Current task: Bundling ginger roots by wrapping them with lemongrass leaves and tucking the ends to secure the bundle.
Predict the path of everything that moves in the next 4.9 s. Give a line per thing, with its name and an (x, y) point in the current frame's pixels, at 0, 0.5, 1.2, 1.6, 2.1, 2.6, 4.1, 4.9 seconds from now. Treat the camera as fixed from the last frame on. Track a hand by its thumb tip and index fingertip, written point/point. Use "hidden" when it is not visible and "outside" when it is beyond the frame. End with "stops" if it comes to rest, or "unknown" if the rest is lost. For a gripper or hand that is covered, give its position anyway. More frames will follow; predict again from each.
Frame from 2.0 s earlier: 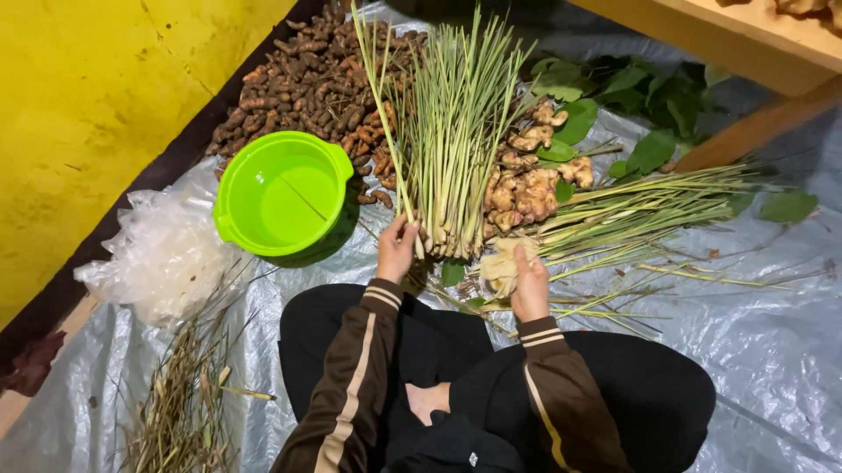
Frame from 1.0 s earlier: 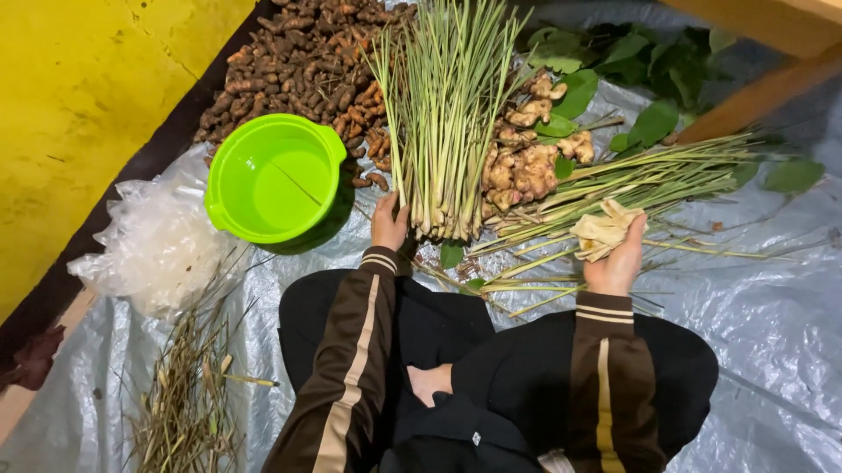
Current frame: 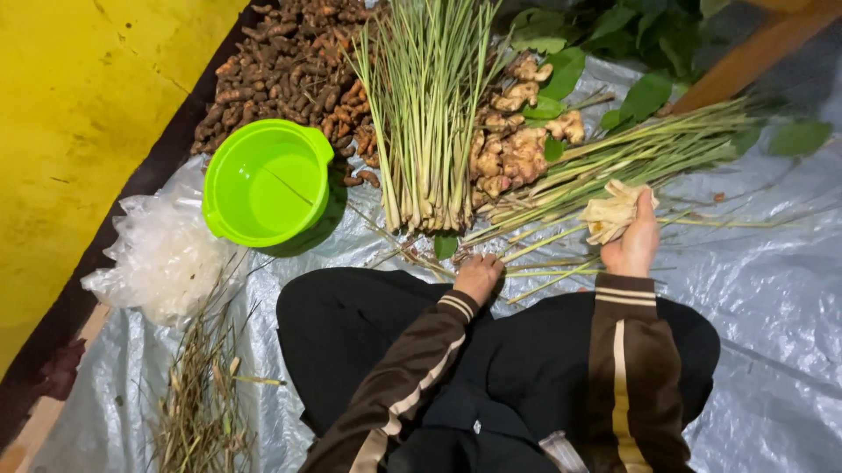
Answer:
crumpled beige cloth: (613, 212) (600, 215) (526, 220) (481, 243) (498, 227) (485, 249) (489, 254) (501, 242)
thin lemongrass stalk: (559, 272) (559, 272) (504, 129) (517, 146) (537, 179) (539, 197) (535, 172) (547, 158)
left hand: (494, 269)/(496, 268) (500, 267)/(495, 269) (452, 220)/(458, 212) (468, 242)/(471, 231) (465, 240)/(464, 234) (462, 241)/(456, 234) (446, 257)/(448, 256) (484, 240)/(488, 243)
right hand: (652, 187)/(633, 184) (634, 190)/(623, 186) (546, 217)/(550, 211) (481, 226)/(483, 226) (501, 209)/(500, 207) (495, 216)/(489, 232) (492, 237)/(491, 233) (497, 227)/(501, 227)

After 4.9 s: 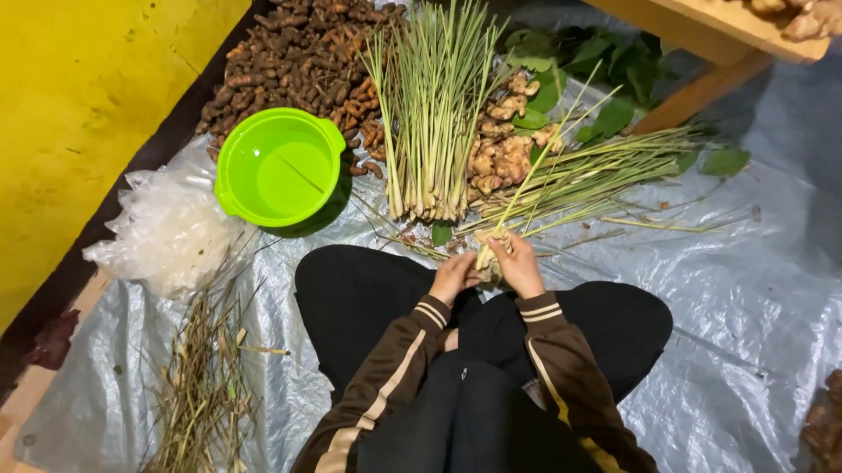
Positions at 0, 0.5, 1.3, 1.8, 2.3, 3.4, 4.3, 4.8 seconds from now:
crumpled beige cloth: (491, 254) (478, 245) (525, 189) (493, 208) (470, 237) (461, 240) (524, 266) (519, 265)
thin lemongrass stalk: (529, 177) (498, 175) (542, 177) (518, 166) (504, 152) (447, 151) hidden hidden
thin lemongrass stalk: hidden hidden hidden hidden hidden hidden (542, 258) (549, 230)
left hand: (472, 251)/(474, 254) (455, 250)/(461, 246) (463, 249)/(470, 251) (461, 232)/(474, 242) (461, 243)/(464, 243) (453, 221)/(452, 218) (401, 201)/(397, 183) (500, 248)/(494, 241)
right hand: (488, 239)/(490, 240) (510, 226)/(501, 231) (535, 174)/(535, 180) (490, 203)/(494, 209) (469, 216)/(477, 235) (461, 234)/(466, 230) (531, 243)/(539, 245) (519, 241)/(525, 242)

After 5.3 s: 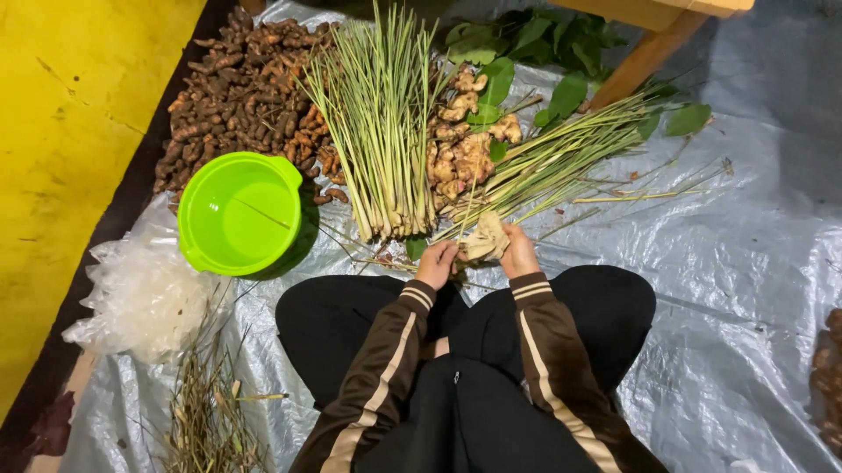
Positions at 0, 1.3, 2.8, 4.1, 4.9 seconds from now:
crumpled beige cloth: (485, 238) (456, 258) (434, 275) (521, 237) (528, 226)
thin lemongrass stalk: (524, 215) (513, 222) (415, 169) hidden hidden
leafy lemongrass stalk: hidden hidden hidden (532, 205) (526, 187)
left hand: (456, 246)/(463, 249) (439, 257)/(435, 249) (426, 241)/(423, 239) (468, 245)/(470, 235) (458, 255)/(464, 256)
right hand: (506, 222)/(498, 220) (454, 244)/(458, 242) (435, 255)/(434, 260) (532, 220)/(541, 218) (543, 234)/(559, 222)

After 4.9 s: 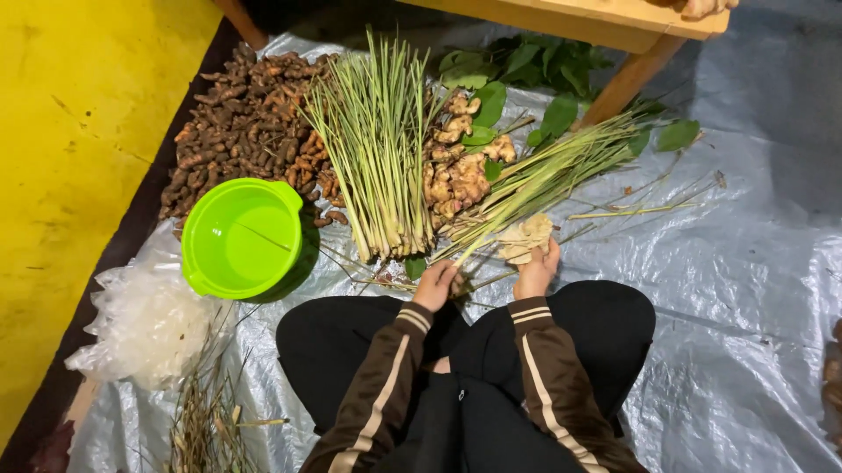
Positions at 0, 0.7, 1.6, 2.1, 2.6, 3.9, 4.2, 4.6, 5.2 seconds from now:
crumpled beige cloth: (524, 238) (443, 267) (471, 230) (432, 261) (438, 281) (430, 270) (492, 248) (511, 247) (518, 247)
leafy lemongrass stalk: (520, 200) (506, 179) (516, 195) (498, 160) (446, 159) (381, 169) (372, 153) (375, 151) hidden
left hand: (455, 267)/(461, 269) (433, 277)/(441, 271) (411, 251)/(419, 244) (407, 251)/(413, 241) (443, 260)/(436, 249) (404, 229)/(401, 225) (381, 212)/(372, 208) (386, 217)/(377, 200) (463, 281)/(464, 281)
right hand: (539, 245)/(554, 233) (445, 259)/(455, 246) (477, 223)/(486, 209) (430, 258)/(435, 243) (435, 271)/(434, 260) (442, 257)/(436, 255) (507, 239)/(503, 237) (529, 238)/(527, 236) (534, 239)/(548, 237)

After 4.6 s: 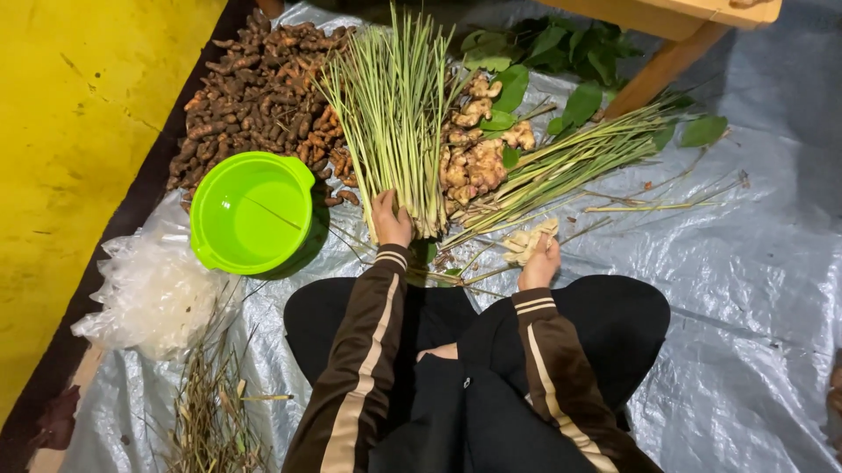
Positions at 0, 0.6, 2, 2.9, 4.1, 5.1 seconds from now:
crumpled beige cloth: (529, 242) (538, 243) (503, 226) (499, 260) (529, 240) (490, 214)
slender lemongrass stalk: hidden (526, 218) (514, 210) (506, 225) (505, 233) hidden
left hand: (403, 205)/(394, 187) (477, 273)/(478, 273) (462, 262)/(462, 259) (436, 260)/(435, 252) (426, 277)/(431, 263) (455, 285)/(460, 270)
right hand: (549, 234)/(547, 231) (555, 236)/(569, 234) (516, 212)/(514, 208) (496, 246)/(498, 238) (554, 214)/(546, 225) (502, 210)/(502, 194)

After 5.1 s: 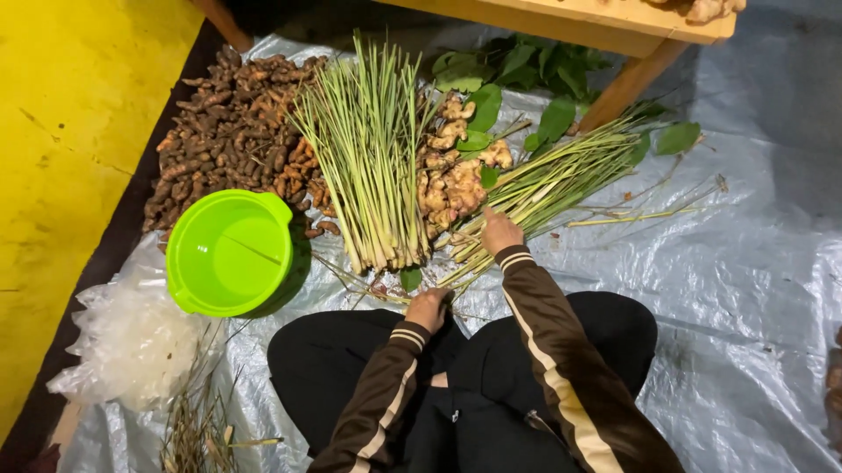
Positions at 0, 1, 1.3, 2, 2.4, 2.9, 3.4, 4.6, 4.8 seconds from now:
crumpled beige cloth: (475, 233) (498, 267) (499, 272) (474, 262) (438, 287) (438, 284) (439, 284) (442, 286) (447, 283)
bunch of untrimmed lemongrass: (546, 187) (560, 195) (562, 194) (542, 204) stops
lemongrass stalk with dry sheath: hidden hidden hidden (487, 201) (447, 168) (405, 157) (381, 156) (325, 197) (326, 211)
left hand: (444, 306)/(449, 290) (478, 271)/(477, 259) (494, 271)/(485, 260) (407, 283)/(414, 275) (418, 279)/(416, 264) (417, 270)/(416, 259) (420, 272)/(420, 258) (426, 273)/(419, 261) (429, 280)/(424, 270)
right hand: (486, 227)/(485, 211) (510, 249)/(512, 239) (505, 256)/(513, 246) (482, 266)/(483, 243) (440, 271)/(442, 250) (435, 268)/(436, 259) (442, 267)/(435, 265) (441, 262)/(441, 267) (442, 263)/(445, 266)

